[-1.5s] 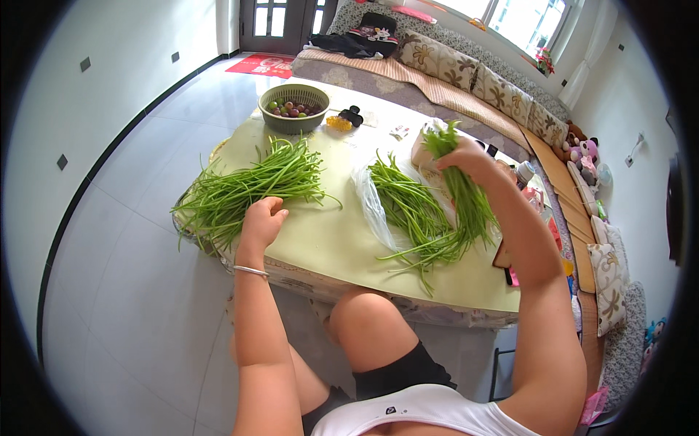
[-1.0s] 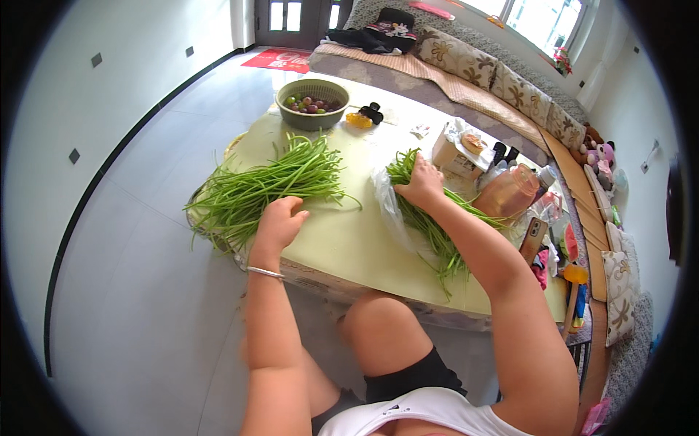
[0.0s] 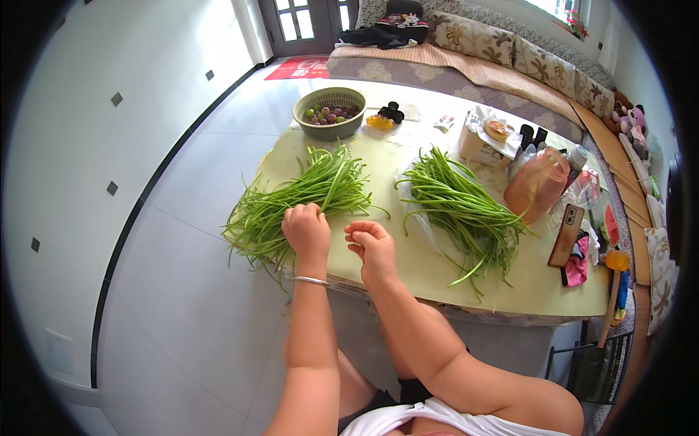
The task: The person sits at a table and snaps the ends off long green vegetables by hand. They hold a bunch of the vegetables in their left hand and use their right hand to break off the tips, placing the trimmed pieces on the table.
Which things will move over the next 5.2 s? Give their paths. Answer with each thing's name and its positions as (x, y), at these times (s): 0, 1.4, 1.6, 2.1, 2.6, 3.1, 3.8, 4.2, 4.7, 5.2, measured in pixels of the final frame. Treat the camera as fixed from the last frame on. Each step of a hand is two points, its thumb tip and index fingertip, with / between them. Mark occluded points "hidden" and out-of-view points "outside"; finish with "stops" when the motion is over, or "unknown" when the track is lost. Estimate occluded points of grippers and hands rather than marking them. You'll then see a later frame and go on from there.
bunch of long green stalks: hidden (360, 233) (358, 237) (357, 241) (361, 237) (360, 243) (362, 242) (363, 245) (356, 245) (357, 248)
left hand: (320, 215)/(318, 213) (341, 231)/(338, 228) (328, 216)/(325, 213) (303, 216)/(310, 207) (361, 224)/(368, 216) (345, 224)/(349, 219) (332, 233)/(335, 235) (321, 228)/(327, 220) (347, 247)/(345, 243) (325, 229)/(321, 223)
right hand: (355, 233)/(353, 225) (362, 223)/(355, 218) (362, 226)/(354, 222) (360, 227)/(352, 223) (359, 226)/(357, 220) (368, 226)/(360, 223) (370, 225)/(361, 222) (373, 224)/(361, 222) (367, 224)/(364, 218) (367, 225)/(367, 221)

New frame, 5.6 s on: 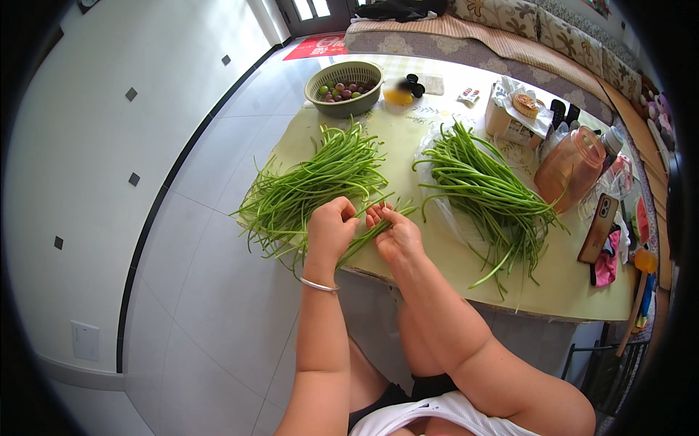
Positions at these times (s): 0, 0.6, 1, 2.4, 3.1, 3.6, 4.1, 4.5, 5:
left hand: (356, 219)/(349, 216) (365, 225)/(360, 223) (361, 232)/(364, 231) (338, 201)/(335, 194) (359, 221)/(357, 216) (337, 201)/(337, 191) (347, 196)/(344, 195) (361, 206)/(359, 205) (344, 202)/(343, 202)

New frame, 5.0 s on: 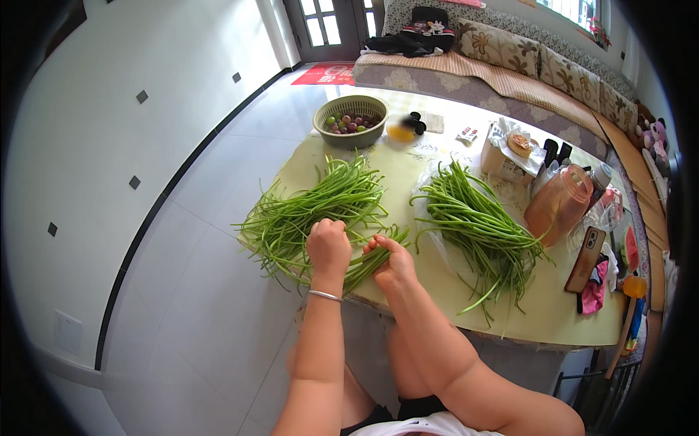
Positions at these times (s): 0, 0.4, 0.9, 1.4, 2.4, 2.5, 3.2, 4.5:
left hand: (343, 231)/(342, 230) (352, 256)/(353, 249) (376, 246)/(346, 202) (439, 347)/(338, 185) (417, 291)/(366, 211) (427, 290)/(371, 212) (428, 386)/(442, 254) (321, 237)/(320, 232)

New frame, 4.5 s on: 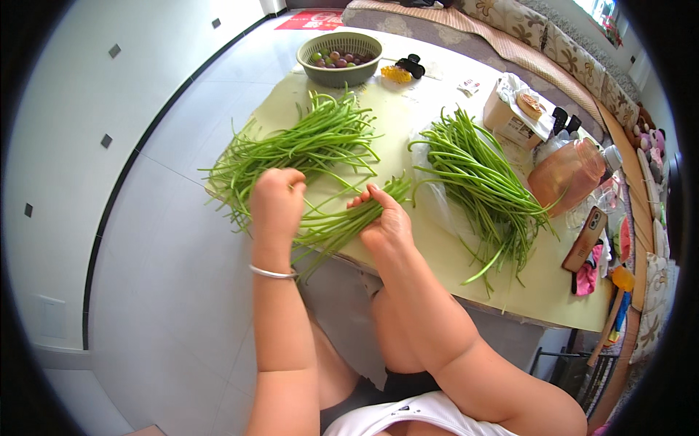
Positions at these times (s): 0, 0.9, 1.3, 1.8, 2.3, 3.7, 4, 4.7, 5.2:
left hand: (301, 184)/(300, 178) (343, 192)/(337, 189) (314, 177)/(315, 167) (298, 197)/(310, 191) (319, 184)/(322, 169) (363, 196)/(360, 191) (326, 175)/(321, 172) (238, 206)/(226, 198) (207, 191)/(187, 176)
right hand: (372, 186)/(370, 187) (372, 193)/(369, 190) (370, 189)/(366, 189) (374, 189)/(371, 189) (378, 186)/(377, 186) (369, 182)/(369, 178) (381, 182)/(378, 184) (388, 181)/(384, 183) (387, 181)/(384, 182)

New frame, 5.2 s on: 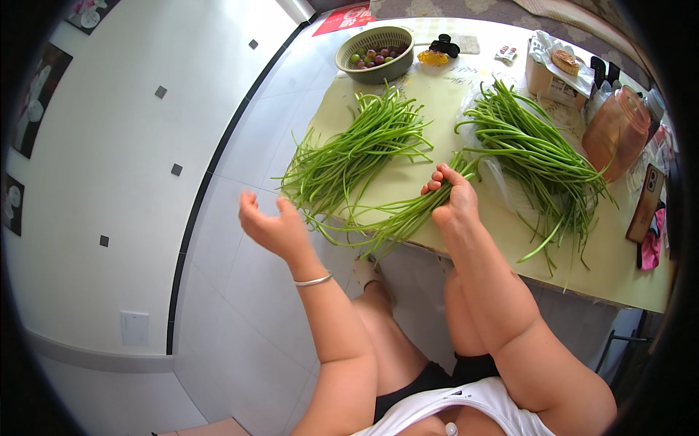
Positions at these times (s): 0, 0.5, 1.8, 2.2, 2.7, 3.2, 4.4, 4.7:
left hand: (277, 200)/(256, 190) (367, 172)/(342, 145) (389, 183)/(387, 174) (396, 179)/(394, 174) (372, 170)/(363, 153) (377, 174)/(372, 165) (386, 172)/(386, 164) (383, 188)/(386, 181)
right hand: (442, 165)/(440, 167) (437, 168)/(435, 170) (427, 173)/(429, 168) (426, 172)/(430, 169) (425, 173)/(428, 168) (427, 172)/(428, 168) (426, 169)/(427, 167) (428, 166)/(428, 165)

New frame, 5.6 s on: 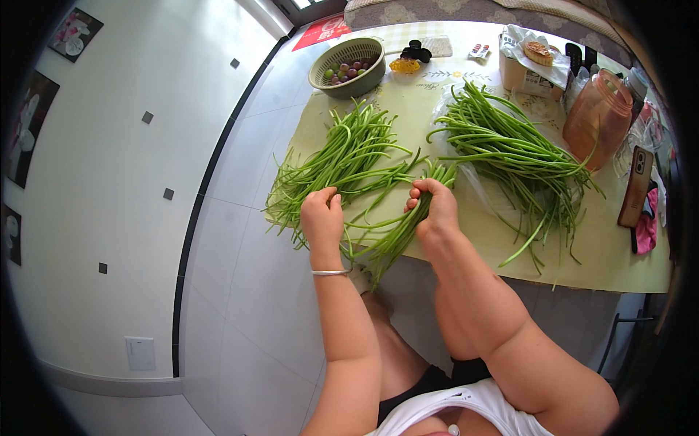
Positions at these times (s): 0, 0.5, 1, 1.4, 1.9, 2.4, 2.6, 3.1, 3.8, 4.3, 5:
left hand: (339, 195)/(334, 190) (380, 203)/(373, 199) (389, 201)/(383, 199) (386, 201)/(380, 200) (378, 195)/(375, 190) (372, 194)/(368, 188) (367, 190)/(362, 187) (373, 198)/(368, 195) (389, 198)/(387, 193) (383, 198)/(376, 196) (364, 205)/(363, 203)
right hand: (418, 181)/(417, 185) (417, 181)/(415, 183) (396, 186)/(401, 186) (401, 184)/(400, 184) (401, 186)/(401, 183) (403, 187)/(403, 184) (404, 187)/(403, 184) (399, 185)/(397, 182) (401, 183)/(405, 183) stops

